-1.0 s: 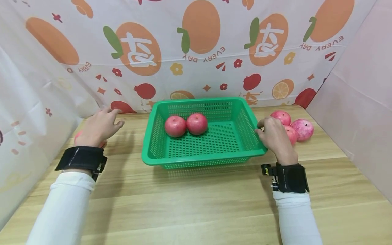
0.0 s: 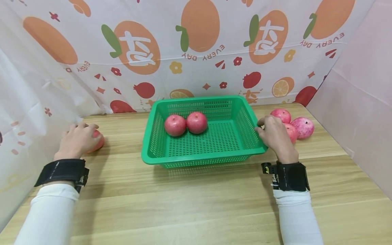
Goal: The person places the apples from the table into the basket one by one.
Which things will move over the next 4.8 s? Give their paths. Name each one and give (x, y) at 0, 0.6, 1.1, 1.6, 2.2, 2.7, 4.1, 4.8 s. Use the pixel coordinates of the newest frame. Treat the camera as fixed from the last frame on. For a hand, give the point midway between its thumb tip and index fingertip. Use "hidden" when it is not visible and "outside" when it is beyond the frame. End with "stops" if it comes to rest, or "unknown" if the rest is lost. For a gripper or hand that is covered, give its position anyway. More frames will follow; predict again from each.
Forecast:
red apple: (92, 141) (92, 140) (93, 139) (94, 139) (100, 126) (110, 118) (132, 105) (146, 101)
left hand: (86, 131) (88, 135) (89, 138) (89, 138) (94, 125) (102, 118) (124, 104) (139, 101)

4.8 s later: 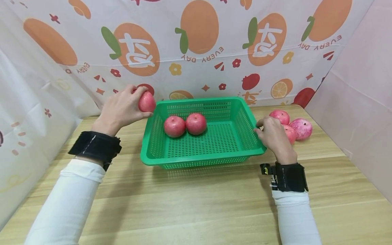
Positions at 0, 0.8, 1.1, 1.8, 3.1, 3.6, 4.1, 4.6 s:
red apple: (145, 103) (158, 100) (164, 100) (172, 100) (190, 102) (196, 105) (203, 107) (209, 109)
left hand: (138, 102) (151, 99) (156, 99) (166, 99) (185, 104) (190, 107) (197, 109) (202, 110)

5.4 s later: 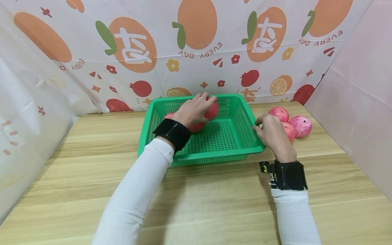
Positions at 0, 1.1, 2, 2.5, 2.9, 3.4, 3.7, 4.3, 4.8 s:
red apple: (209, 110) (216, 115) (216, 121) stops
left hand: (203, 111) (210, 118) (206, 115) (205, 117) (206, 116) (192, 107) (181, 104) (149, 108) (138, 121)

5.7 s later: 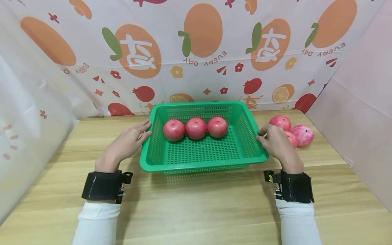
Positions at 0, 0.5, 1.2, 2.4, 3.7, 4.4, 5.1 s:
red apple: (288, 140) (288, 140) (288, 140) (288, 140) (281, 141) (281, 141) (276, 145)
right hand: (248, 136) (248, 136) (265, 126) (270, 128) (271, 133) (270, 135) (263, 139)

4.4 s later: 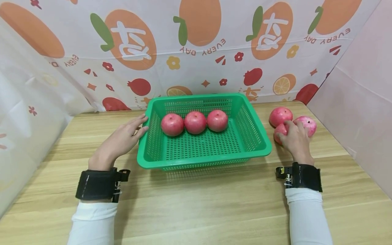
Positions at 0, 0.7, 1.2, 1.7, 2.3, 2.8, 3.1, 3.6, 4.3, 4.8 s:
red apple: (285, 134) (280, 138) (279, 136) (281, 133) (281, 132) (280, 132) (282, 131) (284, 126) (281, 119) (272, 115)
right hand: (272, 128) (265, 133) (264, 130) (266, 126) (266, 125) (266, 124) (269, 123) (271, 117) (267, 109) (258, 106)

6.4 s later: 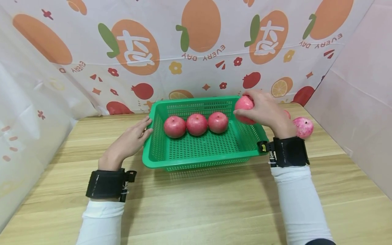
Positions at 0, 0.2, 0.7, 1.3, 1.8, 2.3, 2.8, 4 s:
red apple: (246, 110) (242, 111) (233, 109) (218, 115) (214, 114) (207, 115) (201, 117) (186, 126)
right hand: (228, 103) (224, 106) (214, 106) (201, 112) (196, 113) (188, 114) (183, 116) (167, 128)

